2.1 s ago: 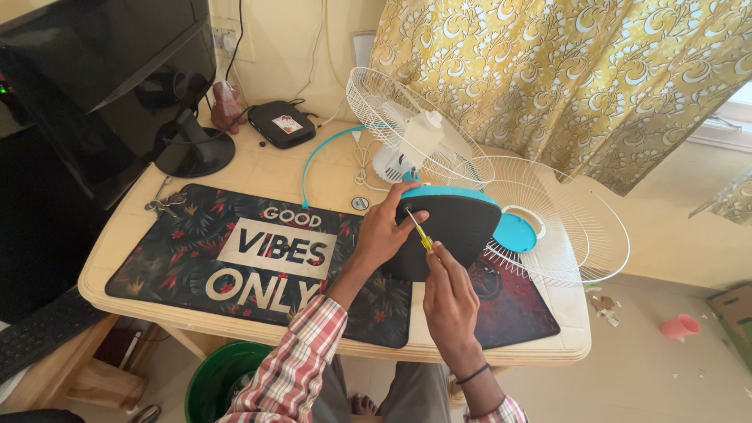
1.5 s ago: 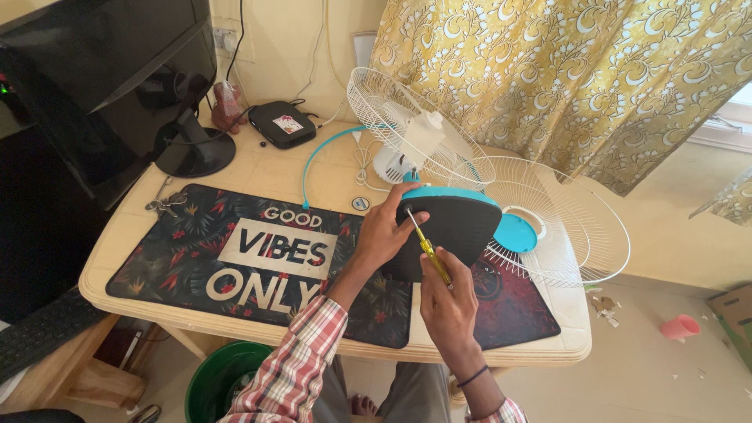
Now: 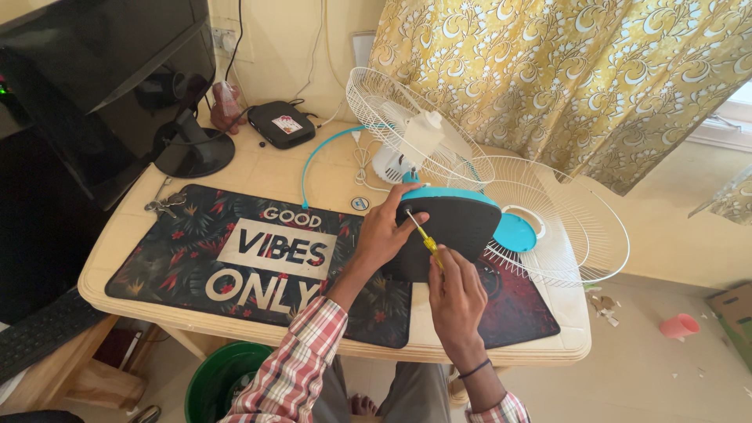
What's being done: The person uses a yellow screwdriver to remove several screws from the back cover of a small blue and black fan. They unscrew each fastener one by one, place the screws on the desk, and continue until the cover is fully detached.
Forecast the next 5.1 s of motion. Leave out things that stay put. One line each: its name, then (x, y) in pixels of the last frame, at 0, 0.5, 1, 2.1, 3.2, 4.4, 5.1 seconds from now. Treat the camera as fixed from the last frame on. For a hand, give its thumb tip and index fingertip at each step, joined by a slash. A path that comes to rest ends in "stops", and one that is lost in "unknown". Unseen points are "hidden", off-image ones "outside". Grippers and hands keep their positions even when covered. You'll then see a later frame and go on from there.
yellow screwdriver: (430, 243) (429, 246) (431, 245) (430, 245) (430, 247) (431, 251) (517, 284)
right hand: (433, 260)/(441, 247) (433, 268)/(438, 257) (441, 268)/(446, 251) (440, 265)/(444, 252) (437, 267)/(443, 253) (437, 279)/(434, 262) (522, 301)/(530, 296)

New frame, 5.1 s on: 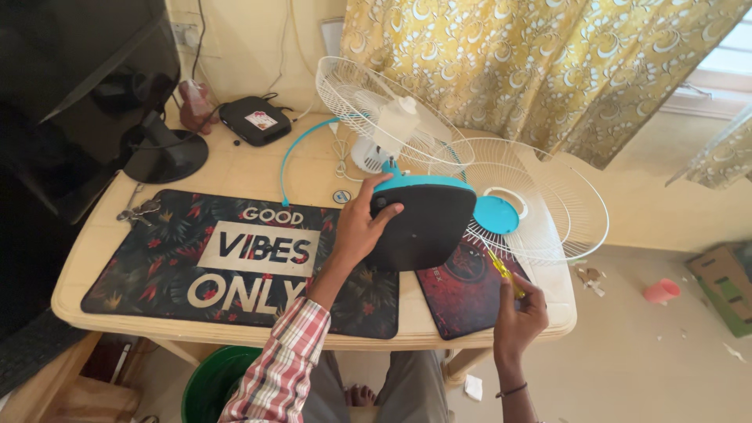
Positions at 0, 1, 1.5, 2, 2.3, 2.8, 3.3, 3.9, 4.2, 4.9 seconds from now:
blue and black table fan: (410, 183) (407, 191) (409, 194) (406, 194) stops
yellow screwdriver: (501, 266) (458, 271) stops
left hand: (403, 208)/(386, 175) (402, 215)/(385, 183) (402, 220)/(384, 188) (388, 222)/(386, 185) (387, 221)/(383, 185) (388, 225)/(381, 188) (386, 225)/(382, 188) (389, 225)/(386, 188) (389, 226)/(386, 186) (379, 225)/(379, 213)
right hand: (507, 282)/(514, 276) (468, 280)/(475, 276) (446, 248)/(448, 246) (381, 226)/(385, 209) (379, 224)/(382, 213) (385, 226)/(378, 211) (383, 231)/(378, 213) (388, 222)/(388, 213) (391, 223)/(388, 214) (412, 237)/(413, 228)

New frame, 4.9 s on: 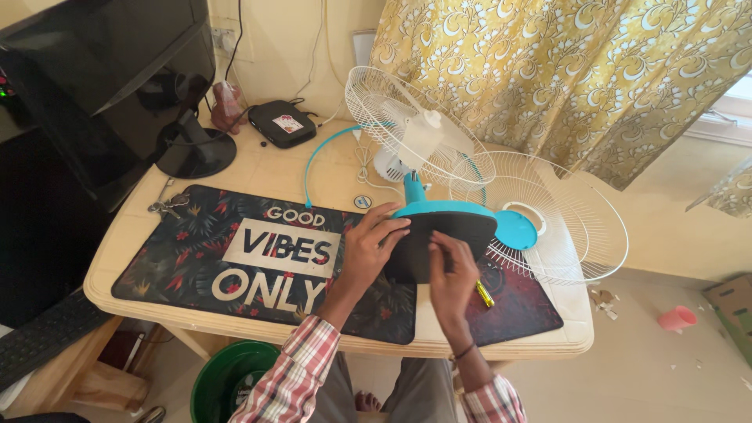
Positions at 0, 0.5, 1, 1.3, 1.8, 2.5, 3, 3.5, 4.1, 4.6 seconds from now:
yellow screwdriver: (482, 291) (478, 284) (498, 278) (487, 271) (434, 259) (430, 255) (428, 257) (421, 258) (425, 259) (428, 260)
right hand: (435, 245)/(437, 236) (484, 297)/(493, 290) (502, 292)/(509, 293) (505, 296)/(508, 281) (447, 277)/(448, 264) (445, 270)/(442, 260) (438, 275)/(445, 261) (424, 280)/(425, 277) (436, 280)/(439, 261) (436, 276)/(443, 252)

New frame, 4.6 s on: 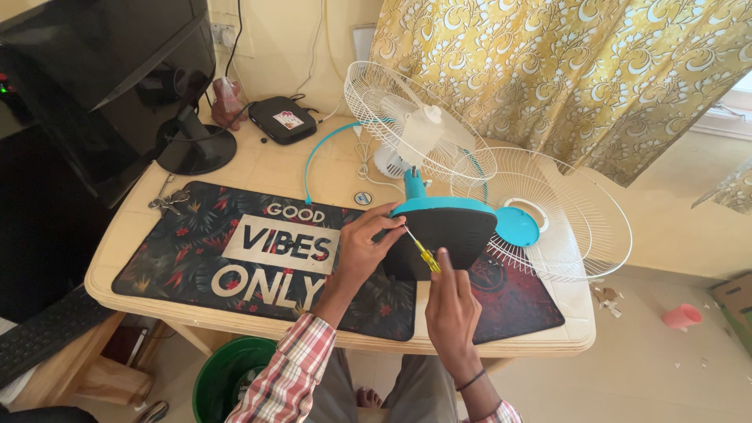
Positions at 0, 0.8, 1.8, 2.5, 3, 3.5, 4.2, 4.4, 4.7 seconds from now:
yellow screwdriver: (428, 257) (426, 263) (428, 257) (456, 269) (495, 287) (488, 284) (500, 284) stops
right hand: (435, 274)/(442, 250) (425, 277)/(431, 263) (432, 275)/(429, 270) (457, 285)/(466, 270) (496, 297)/(501, 292) (487, 288)/(495, 282) (406, 235)/(412, 219) stops

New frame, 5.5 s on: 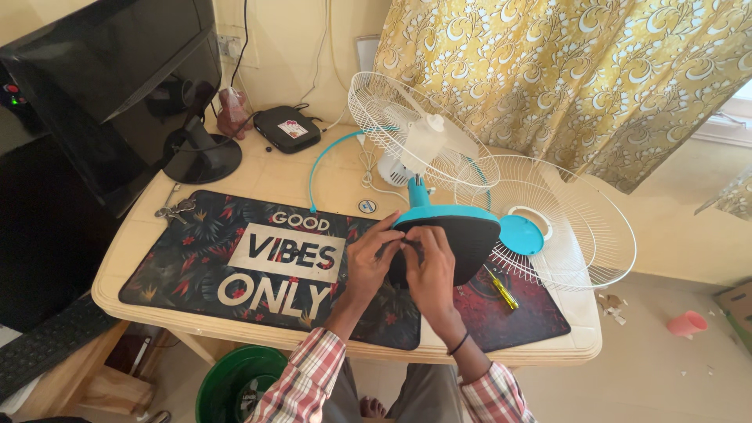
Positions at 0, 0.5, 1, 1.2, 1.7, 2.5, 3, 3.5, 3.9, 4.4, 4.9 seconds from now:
small metal screw: (404, 240) (432, 249) (458, 258) (457, 263) (447, 277) (443, 280) (444, 284) (395, 274) (315, 263) (308, 262) (299, 257)
small black rubber foot: (405, 241) (420, 241) (459, 258) (459, 263) (451, 278) (445, 280) (448, 284) (437, 280) (385, 283) (367, 287) (324, 259)
left hand: (401, 240)/(400, 231) (404, 243)/(399, 226) (404, 261)/(401, 252) (442, 279)/(442, 265) (447, 287)/(446, 273) (441, 289)/(441, 279) (442, 288)/(441, 282) (393, 279)/(390, 268) (319, 267)/(316, 254) (310, 268)/(308, 255) (294, 273)/(296, 255)
right hand: (408, 246)/(411, 236) (419, 249)/(425, 234) (462, 265)/(464, 254) (460, 271)/(462, 262) (447, 286)/(456, 278) (447, 292)/(454, 282) (447, 292)/(453, 277) (434, 288)/(440, 278) (384, 292)/(387, 282) (367, 294)/(371, 284) (325, 264)/(326, 252)

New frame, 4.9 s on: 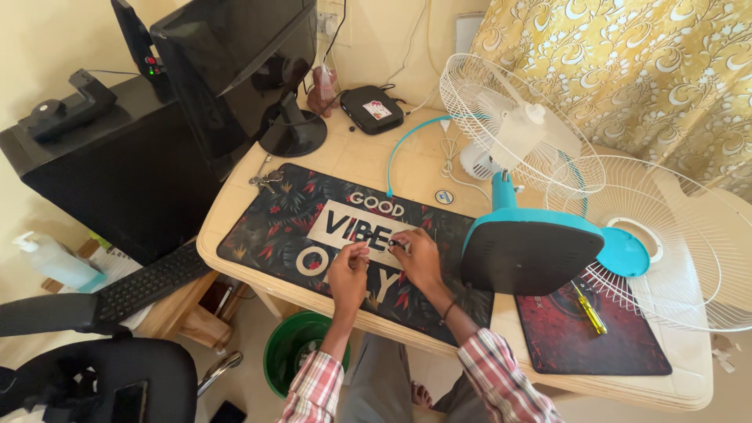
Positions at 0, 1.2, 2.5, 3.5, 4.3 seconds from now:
blue and black table fan: (517, 215) (517, 215) (520, 212) (510, 185) (527, 170)
yellow screwdriver: (587, 309) (587, 309) (582, 303) (542, 336) (520, 310)
left hand: (363, 253)/(366, 237) (402, 265)/(403, 254) (482, 268)/(477, 245) (470, 247)/(476, 233) (479, 221)/(483, 213)
right hand: (392, 249)/(395, 237) (482, 317)/(480, 309) (583, 314)/(589, 309) (555, 357)/(555, 340) (530, 331)/(534, 313)

